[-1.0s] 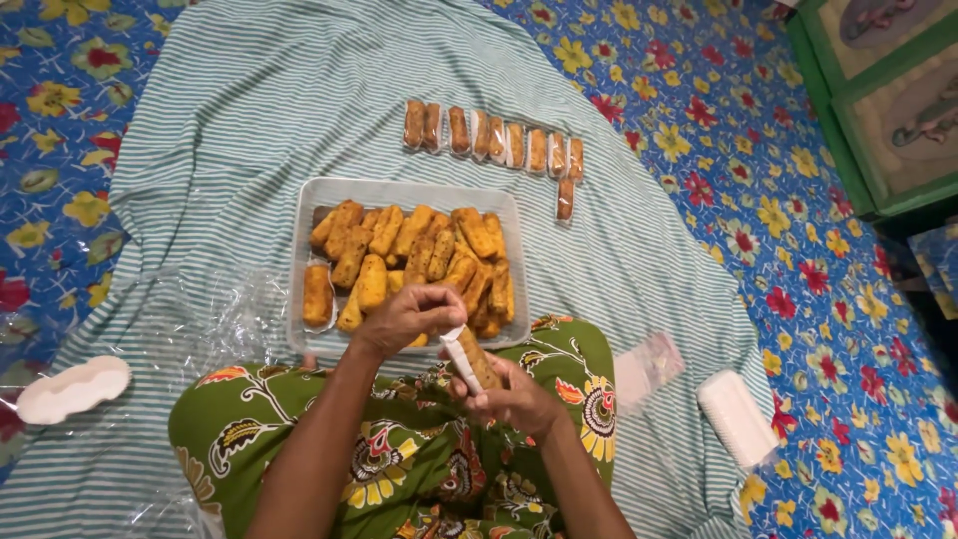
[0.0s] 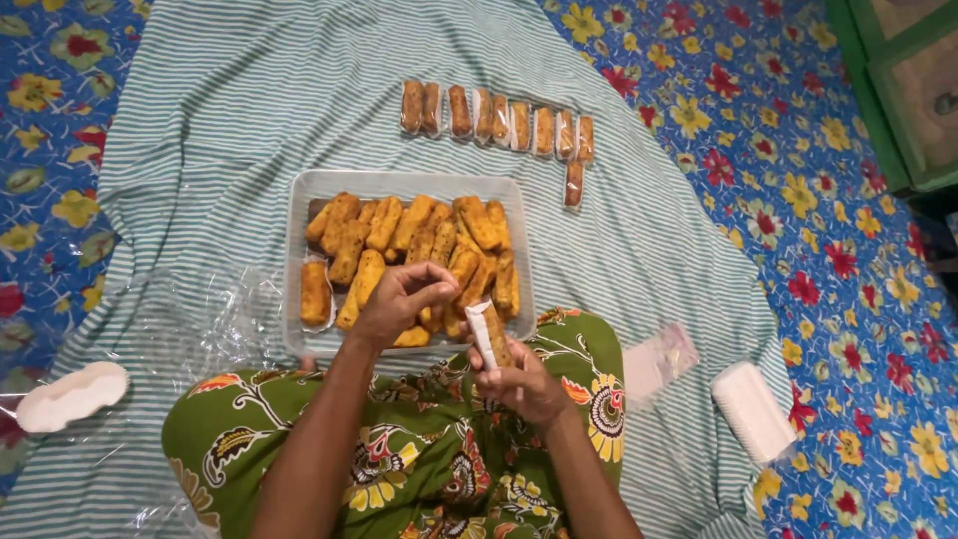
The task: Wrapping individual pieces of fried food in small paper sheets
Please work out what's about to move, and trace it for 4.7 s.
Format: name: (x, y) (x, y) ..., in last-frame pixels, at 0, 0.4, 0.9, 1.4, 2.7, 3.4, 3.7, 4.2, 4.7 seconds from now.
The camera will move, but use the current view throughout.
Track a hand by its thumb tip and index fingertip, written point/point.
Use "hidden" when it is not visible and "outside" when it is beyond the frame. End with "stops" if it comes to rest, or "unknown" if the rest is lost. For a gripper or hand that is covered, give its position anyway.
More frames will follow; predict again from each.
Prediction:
fried snack in white paper and clear wrapper: (488, 335) (486, 336) (510, 322) (500, 326) (488, 332) (484, 342) (481, 343) (481, 337) (489, 326)
left hand: (455, 290)/(460, 286) (461, 304)/(464, 300) (461, 309)/(461, 298) (492, 346)/(484, 326) (492, 347)/(472, 314) (486, 345)/(467, 317) (473, 314)/(458, 299) (481, 325)/(469, 308) (490, 332)/(473, 309)
right hand: (487, 377)/(479, 344) (486, 378)/(477, 343) (525, 320)/(491, 314) (520, 321)/(483, 318) (477, 383)/(488, 318) (474, 389)/(488, 324) (472, 386)/(485, 325) (473, 379)/(479, 321) (480, 373)/(478, 322)

